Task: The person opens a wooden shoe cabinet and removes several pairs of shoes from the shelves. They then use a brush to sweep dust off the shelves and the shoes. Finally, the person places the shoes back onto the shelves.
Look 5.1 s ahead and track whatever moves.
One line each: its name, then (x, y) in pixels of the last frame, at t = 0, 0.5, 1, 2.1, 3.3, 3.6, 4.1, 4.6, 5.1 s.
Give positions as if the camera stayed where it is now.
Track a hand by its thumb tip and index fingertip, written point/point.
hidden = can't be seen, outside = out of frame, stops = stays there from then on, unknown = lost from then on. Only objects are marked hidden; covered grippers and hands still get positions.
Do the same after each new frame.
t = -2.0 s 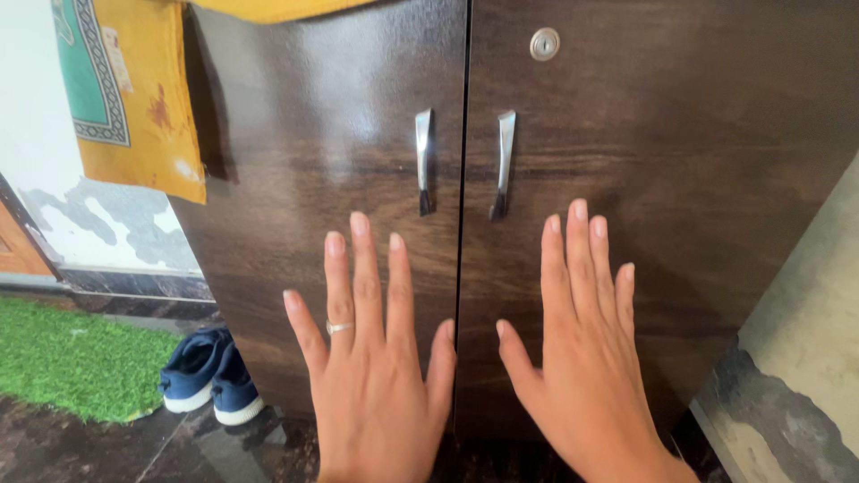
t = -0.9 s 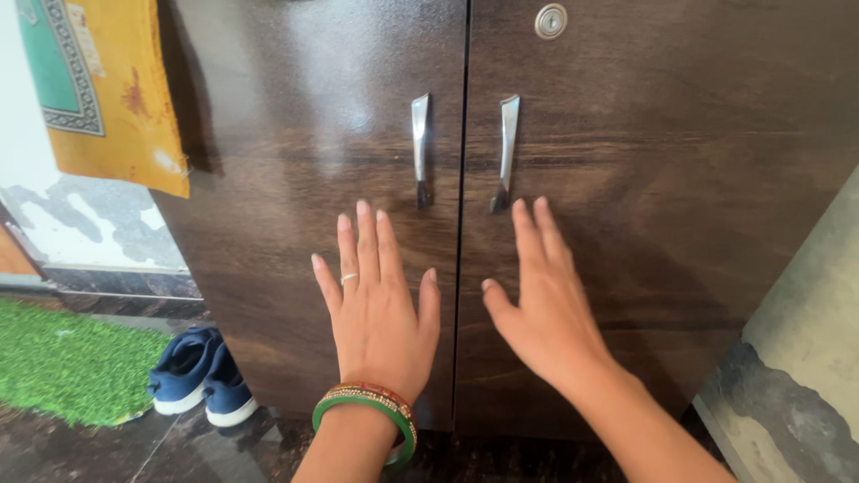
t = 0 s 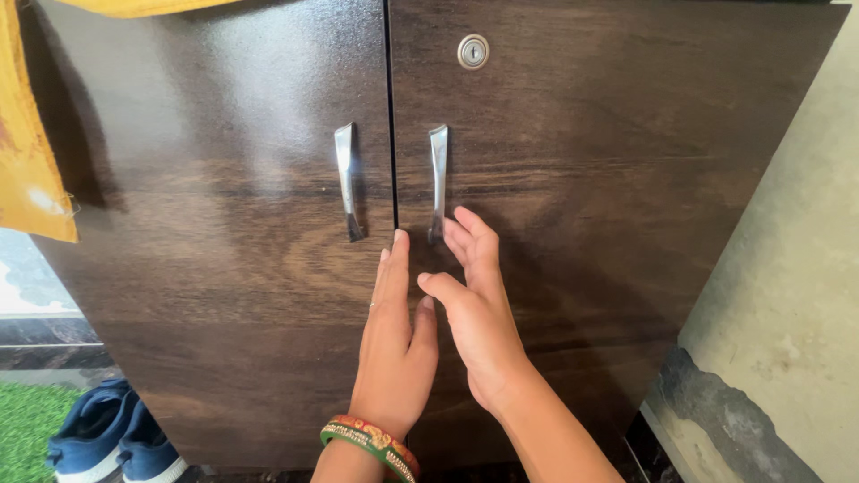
dark wooden cabinet door with lock: (584, 221) (615, 235) (668, 281) outside (709, 261) stops
dark wooden cabinet door without lock: (235, 235) (235, 235) (235, 235) (235, 235) (235, 235) (235, 235) (235, 235) (189, 223) (102, 273)
left hand: (425, 302)/(401, 234) (459, 292)/(421, 238) (563, 328)/(535, 325) outside (414, 238)/(375, 175) (365, 257)/(329, 197) (334, 244)/(304, 202) (304, 268)/(206, 210) (139, 375)/outside
right hand: (431, 276)/(458, 209) (467, 276)/(469, 249) (591, 371)/(577, 332) unknown

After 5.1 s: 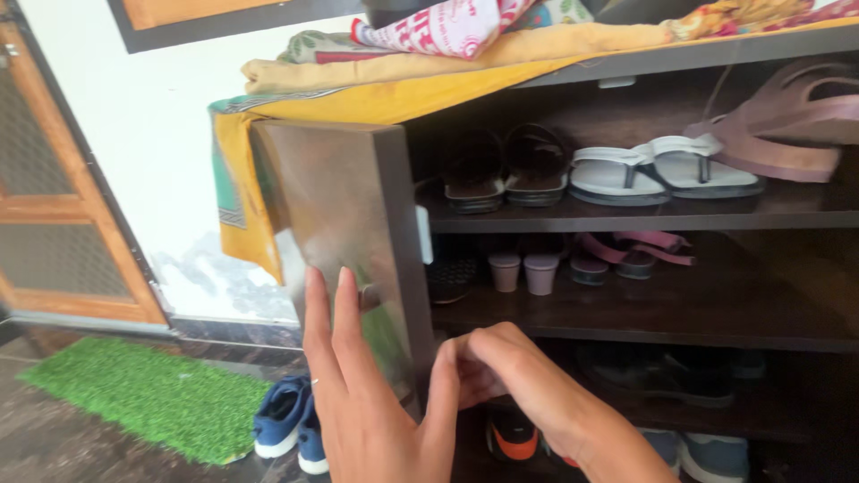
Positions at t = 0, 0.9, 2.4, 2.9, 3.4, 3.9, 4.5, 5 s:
dark wooden cabinet door without lock: (349, 295) (119, 307) (281, 456) stops
black-handled paintbrush: hidden hidden hidden hidden outside outside (478, 470) (558, 300)
left hand: (441, 345)/(333, 271) (42, 420)/outside (472, 426)/(454, 385) outside outside outside (440, 401)/(430, 394) (541, 303)/(524, 282)
right hand: (468, 334)/(448, 365) outside/(153, 450) (467, 438)/(453, 411) outside outside outside outside/(485, 448) (552, 314)/(562, 282)

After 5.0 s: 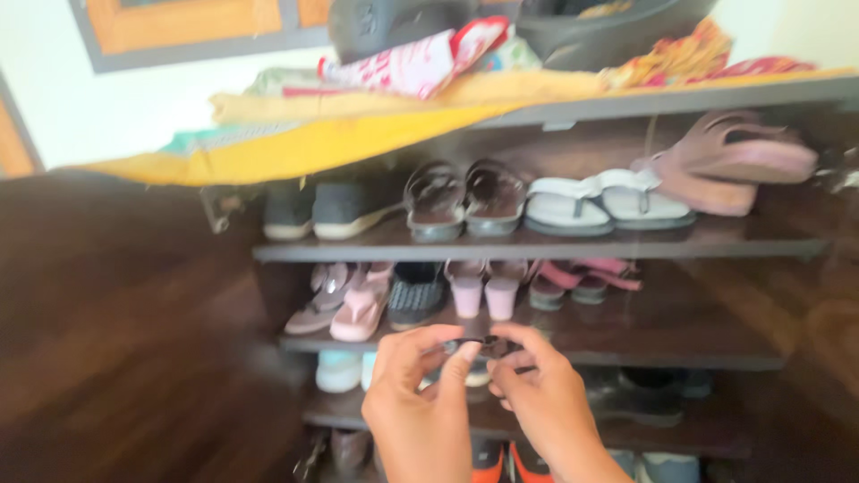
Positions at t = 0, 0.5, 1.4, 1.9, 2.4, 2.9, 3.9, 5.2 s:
black-handled paintbrush: (494, 346) (572, 351) (566, 325) stops
black leather shoe: (631, 397) (631, 397) (631, 397) (631, 397) (631, 397) (589, 405) (504, 412) outside
black leather shoe: (687, 382) hidden hidden hidden hidden (658, 398) (567, 402) outside
left hand: (469, 355)/(453, 334) (487, 364)/(475, 354) (554, 339)/(556, 331) (631, 447)/(632, 413) (651, 426)/(645, 380) (642, 430)/(637, 383) (519, 476)/(513, 452) outside
right hand: (486, 362)/(496, 329) (572, 354)/(564, 329) (609, 353)/(602, 336) (694, 409)/(689, 382) (682, 404)/(679, 380) (661, 427)/(657, 394) (541, 449)/(544, 436) outside/(430, 467)

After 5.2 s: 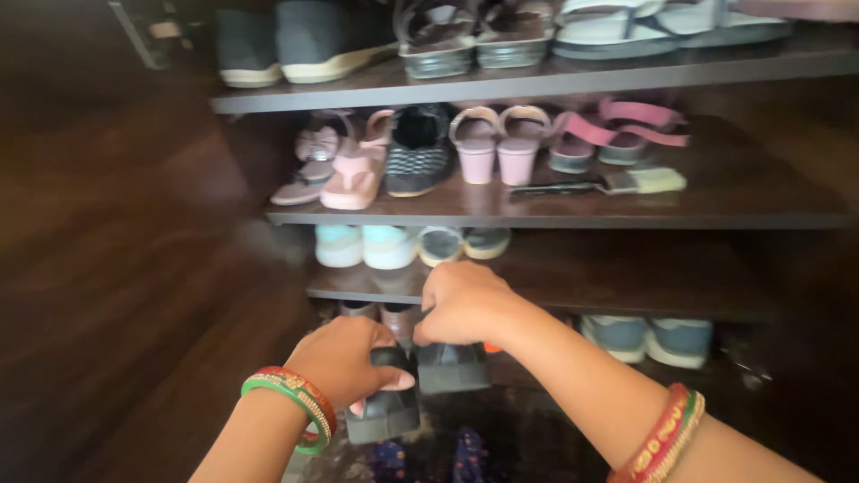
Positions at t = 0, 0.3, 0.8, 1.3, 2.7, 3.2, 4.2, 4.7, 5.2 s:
black leather shoe: (380, 400) (322, 439) (299, 470) hidden hidden hidden hidden hidden hidden
black leather shoe: (452, 360) (401, 398) (368, 438) (348, 435) stops
grey sandal with bow: (486, 243) (486, 243) (486, 243) (486, 243) (486, 243) (486, 243) (483, 254) (488, 261) (482, 259)
left hand: (410, 384)/(386, 344) (334, 422)/(318, 388) (291, 454)/(287, 428) (296, 373)/(288, 361) (461, 298)/(452, 264) (459, 283)/(443, 251) (459, 288)/(450, 258) (457, 300)/(452, 281) (464, 285)/(452, 255)
right hand: (424, 342)/(434, 321) (369, 386)/(383, 376) (346, 427)/(347, 420) (316, 396)/(310, 390) (513, 288)/(513, 256) (490, 274)/(494, 237) (486, 279)/(482, 256) (483, 300)/(488, 275) (475, 268)/(481, 249)

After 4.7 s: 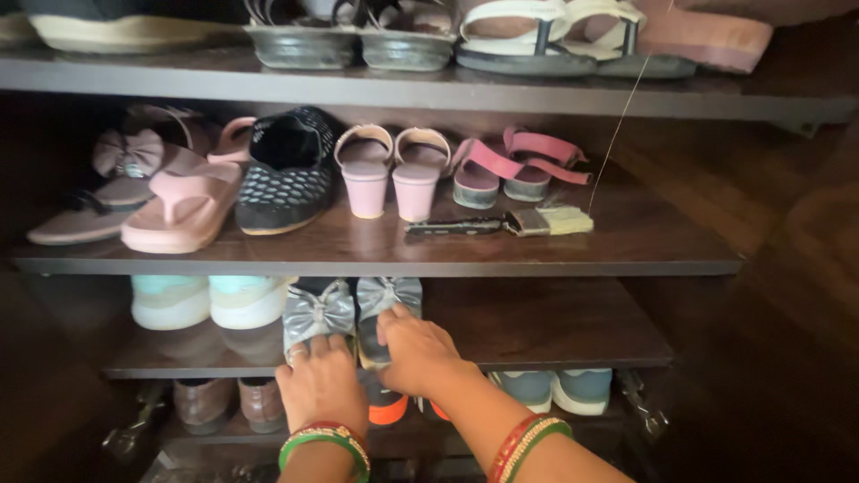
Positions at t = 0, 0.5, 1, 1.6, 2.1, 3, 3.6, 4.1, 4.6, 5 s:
grey sandal with bow: (319, 319) (316, 318) (322, 319) (339, 350) (292, 406) outside outside hidden hidden hidden
grey sandal with bow: (388, 317) (378, 316) (376, 322) (389, 334) (371, 377) (200, 451) outside hidden hidden hidden
left hand: (345, 380)/(338, 353) (354, 362)/(336, 319) (343, 343)/(323, 298) (346, 365)/(331, 317) (283, 469)/(279, 404) outside outside (256, 454)/(247, 422) (186, 344)/(160, 291) (205, 340)/(165, 268)
right hand: (381, 377)/(387, 341) (369, 338)/(377, 309) (382, 326)/(380, 288) (397, 329)/(378, 278) (366, 395)/(342, 346) outside outside (251, 452)/(244, 439) (235, 336)/(216, 295) (208, 339)/(216, 262)

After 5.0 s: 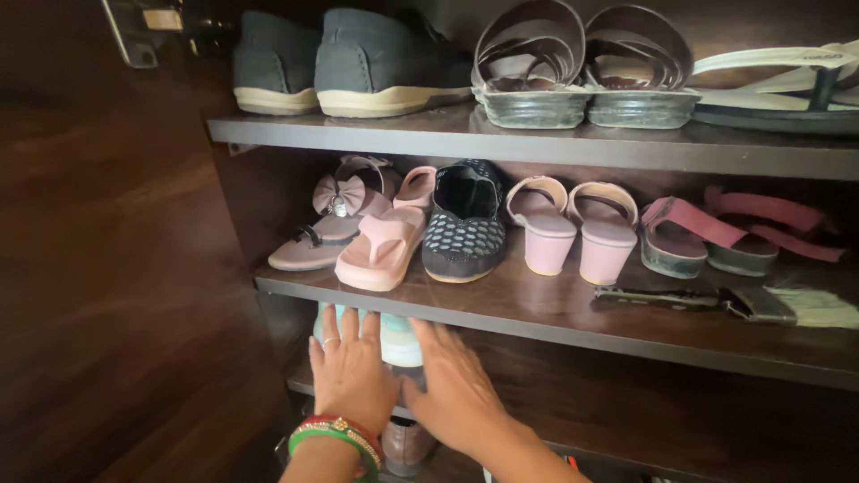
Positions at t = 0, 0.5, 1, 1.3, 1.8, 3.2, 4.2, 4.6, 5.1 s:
mint and white sneaker: (336, 325) (336, 325) (340, 334) (345, 348) (363, 376) outside outside outside outside
mint and white sneaker: (401, 341) (401, 341) (401, 344) (405, 359) (444, 384) outside outside outside outside
left hand: (392, 383)/(369, 309) (373, 373)/(360, 312) (364, 362)/(360, 323) (351, 362)/(351, 350) (381, 432)/(385, 381) outside outside outside outside
right hand: (403, 388)/(415, 313) (403, 384)/(410, 314) (400, 384)/(417, 315) (405, 389)/(413, 330) (435, 444)/(450, 394) outside outside outside outside

